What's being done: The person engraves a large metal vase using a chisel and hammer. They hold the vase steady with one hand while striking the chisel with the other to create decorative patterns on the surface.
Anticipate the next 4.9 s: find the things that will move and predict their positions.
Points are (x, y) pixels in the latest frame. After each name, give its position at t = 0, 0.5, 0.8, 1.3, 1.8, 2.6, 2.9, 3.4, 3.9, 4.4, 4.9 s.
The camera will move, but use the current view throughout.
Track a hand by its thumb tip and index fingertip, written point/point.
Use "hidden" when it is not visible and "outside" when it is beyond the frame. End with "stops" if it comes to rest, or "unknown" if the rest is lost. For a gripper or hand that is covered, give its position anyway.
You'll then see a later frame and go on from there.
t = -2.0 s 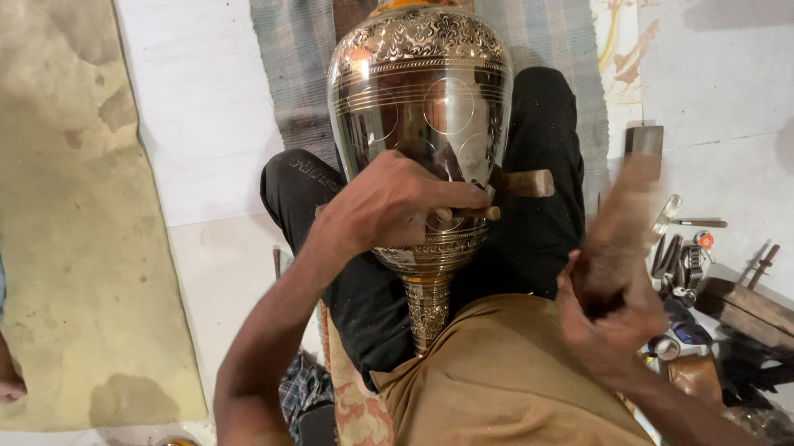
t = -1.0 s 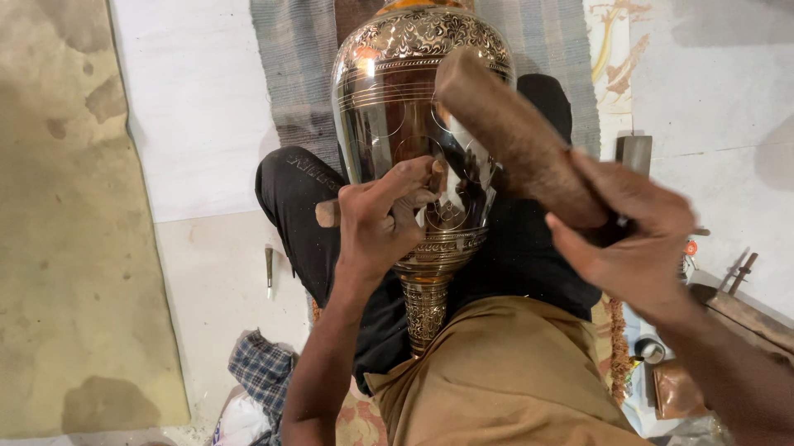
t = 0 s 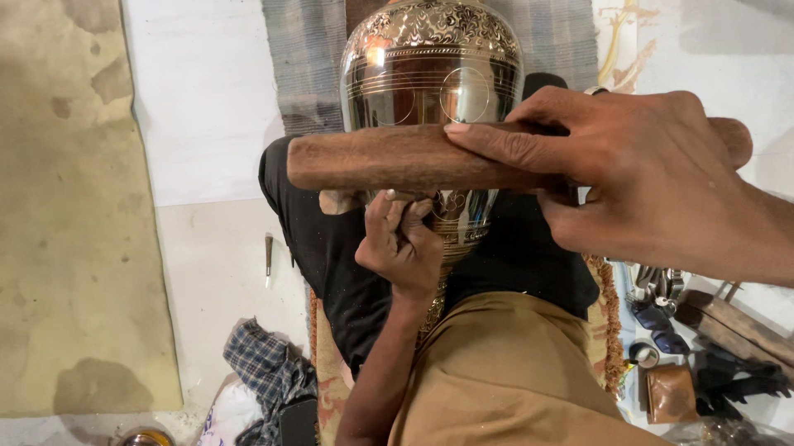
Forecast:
wooden mallet stick: (515, 155) (561, 151) (477, 148) (528, 201) (593, 251) (476, 157) (523, 149) (493, 166) (550, 152) (478, 144) (529, 209)
small metal chisel: (423, 186) (429, 187) (432, 187) (456, 200) (449, 187) hidden hidden hidden hidden hidden (461, 205)
left hand: (401, 207)/(391, 183) (407, 206)/(407, 175) (416, 199)/(429, 177) (430, 211)/(473, 182) (446, 165)/(464, 158) (399, 205)/(398, 181) (405, 204)/(409, 191) (404, 215)/(393, 191) (406, 216)/(407, 194) (423, 194)/(436, 176) (430, 209)/(488, 187)
right hand: (562, 189)/(469, 129) (539, 195)/(437, 148) (563, 195)/(506, 133) (575, 238)/(600, 171) (557, 293)/(597, 252) (531, 193)/(453, 139) (542, 202)/(433, 150) (520, 187)/(435, 150) (503, 202)/(416, 177) (558, 188)/(524, 136) (568, 251)/(577, 231)

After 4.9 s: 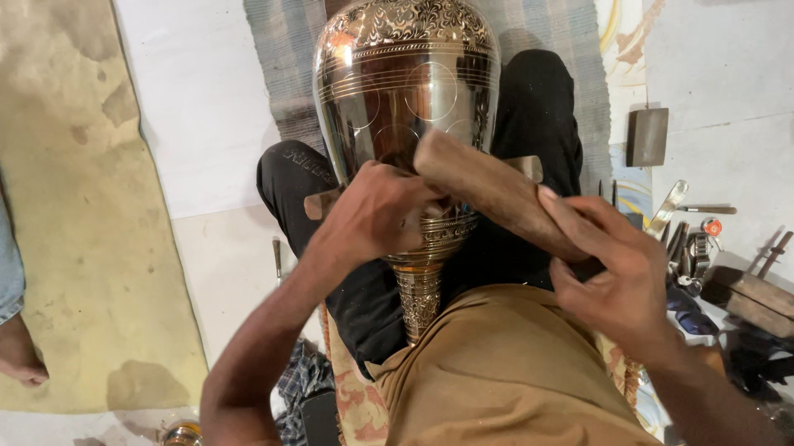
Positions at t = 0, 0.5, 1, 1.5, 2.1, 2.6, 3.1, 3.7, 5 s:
wooden mallet stick: (511, 202) (579, 238) (524, 195) (529, 161) (491, 148) (526, 216) (586, 243) (533, 200) (474, 172)
small metal chisel: (440, 203) (468, 219) (383, 205) (371, 208) (356, 211) (462, 185) (474, 207) (464, 197) hidden
left hand: (410, 209)/(465, 183) (410, 211)/(477, 204) (397, 205)/(383, 192) (384, 223)/(373, 192) (381, 210)/(365, 201) (412, 190)/(464, 166) (427, 195)/(490, 195) (415, 202)/(455, 186) (413, 208)/(444, 177)
right hand: (556, 244)/(563, 223) (546, 270)/(572, 237) (523, 248)/(551, 196) (505, 219)/(387, 172) (518, 203)/(520, 124) (512, 276)/(524, 252) (516, 250)/(533, 250) (531, 257)/(543, 237) (544, 232)/(551, 202)

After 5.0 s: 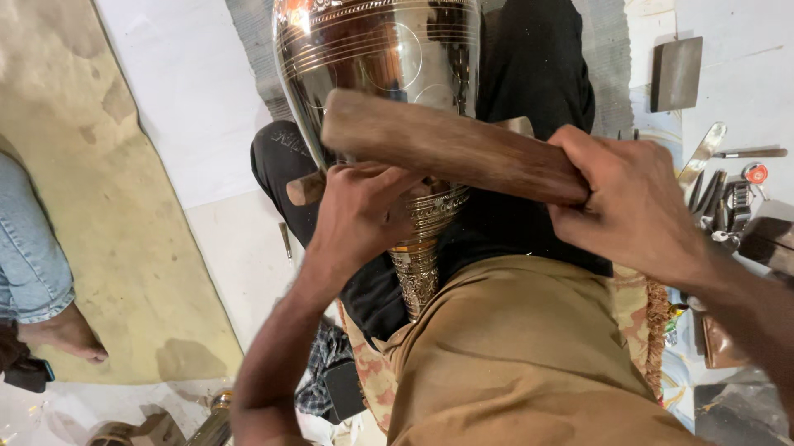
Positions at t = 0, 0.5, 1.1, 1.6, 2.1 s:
wooden mallet stick: (465, 151) (560, 192) (540, 191) (587, 212) (515, 166)
left hand: (400, 200)/(426, 165) (413, 209)/(443, 188) (418, 194)/(480, 171) (419, 176)/(486, 188) (416, 196)/(473, 161)
right hand: (551, 213)/(557, 177) (524, 253)/(540, 229) (509, 231)/(524, 220) (521, 224)/(531, 227) (524, 231)/(539, 215)

